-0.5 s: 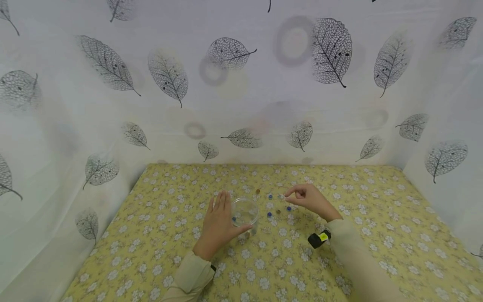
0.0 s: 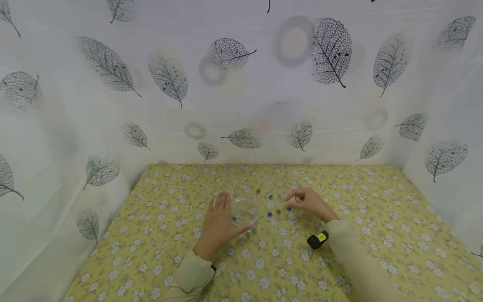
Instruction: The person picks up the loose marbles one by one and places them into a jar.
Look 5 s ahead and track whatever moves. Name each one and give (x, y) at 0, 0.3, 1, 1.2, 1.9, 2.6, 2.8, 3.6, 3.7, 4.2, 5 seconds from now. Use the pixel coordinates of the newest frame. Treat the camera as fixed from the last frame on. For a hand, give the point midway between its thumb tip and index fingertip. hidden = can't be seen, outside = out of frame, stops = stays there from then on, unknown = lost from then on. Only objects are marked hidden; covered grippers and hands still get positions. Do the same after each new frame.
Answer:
dark blue marble: (289, 209) (289, 209) (289, 209) (289, 209) (289, 207) (290, 207) (290, 207) (291, 205) (291, 204) (290, 202) (288, 198)

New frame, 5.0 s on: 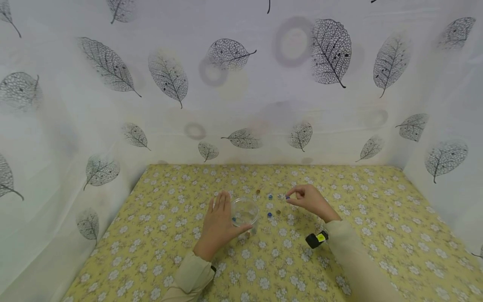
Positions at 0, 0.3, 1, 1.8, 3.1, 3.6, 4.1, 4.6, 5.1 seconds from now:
dark blue marble: (288, 198) (283, 195) (263, 196) (248, 202) (238, 215) stops
right hand: (286, 200) (281, 198) (260, 199) (246, 204) (246, 204) (263, 188) (274, 188) (277, 194) (277, 198)

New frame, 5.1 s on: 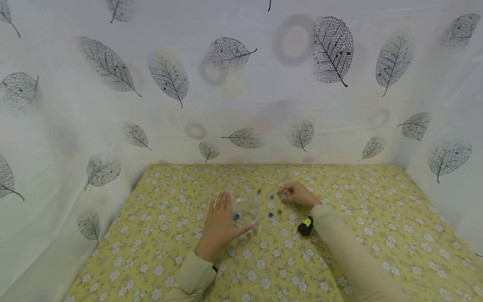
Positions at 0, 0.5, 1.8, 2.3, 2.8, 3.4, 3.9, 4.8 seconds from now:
clear marble with blue swirl: (281, 197) (281, 197) (281, 197) (282, 199) (281, 198) (263, 204) (254, 206) (250, 213)
right hand: (278, 198) (278, 198) (279, 200) (280, 201) (281, 200) (262, 206) (253, 208) (256, 203)

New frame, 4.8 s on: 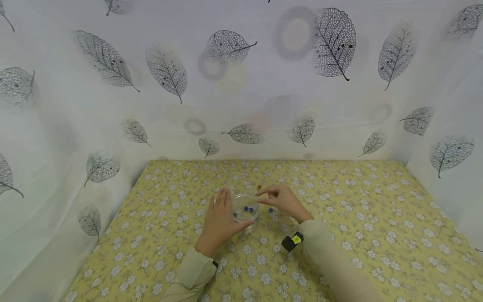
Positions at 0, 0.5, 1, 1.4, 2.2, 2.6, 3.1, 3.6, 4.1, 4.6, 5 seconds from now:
amber marble: (280, 207) (280, 207) (280, 207) (280, 207) (280, 207) (279, 207) (280, 206) (279, 199) (276, 195) (260, 201) (251, 207)
right hand: (256, 199) (267, 193) (275, 203) (277, 209) (278, 210) (278, 210) (278, 209) (278, 201) (275, 196) (258, 204) (250, 210)

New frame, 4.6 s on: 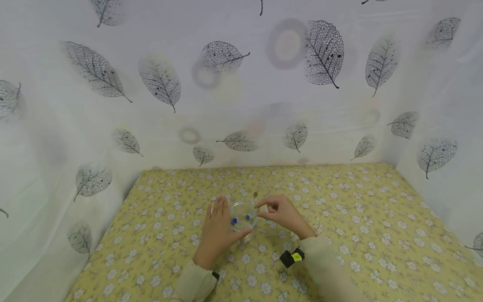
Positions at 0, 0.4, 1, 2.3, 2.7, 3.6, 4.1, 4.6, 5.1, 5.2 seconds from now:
amber marble: (257, 209) (249, 215) (249, 219) (241, 218) stops
dark blue marble: (268, 218) (268, 218) (268, 218) (268, 218) (268, 218) (269, 218) (269, 218) (267, 210) (263, 204) (260, 205)
right hand: (256, 212) (248, 218) (247, 221) (264, 212) (264, 216) (265, 220) (266, 220) (265, 213) (260, 207) (257, 208)

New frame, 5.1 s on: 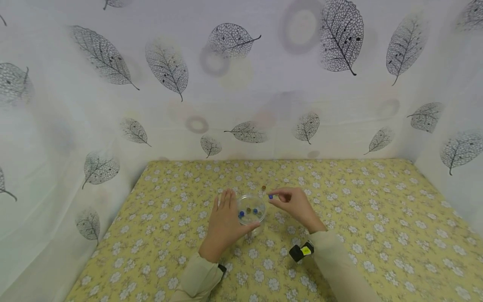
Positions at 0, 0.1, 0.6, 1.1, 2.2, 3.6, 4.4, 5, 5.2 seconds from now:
dark blue marble: (271, 196) (268, 198) (260, 206) (256, 211) hidden hidden hidden hidden hidden
right hand: (268, 199) (265, 201) (257, 209) (256, 211) (274, 182) (275, 195) (275, 195) (276, 193) (274, 189)

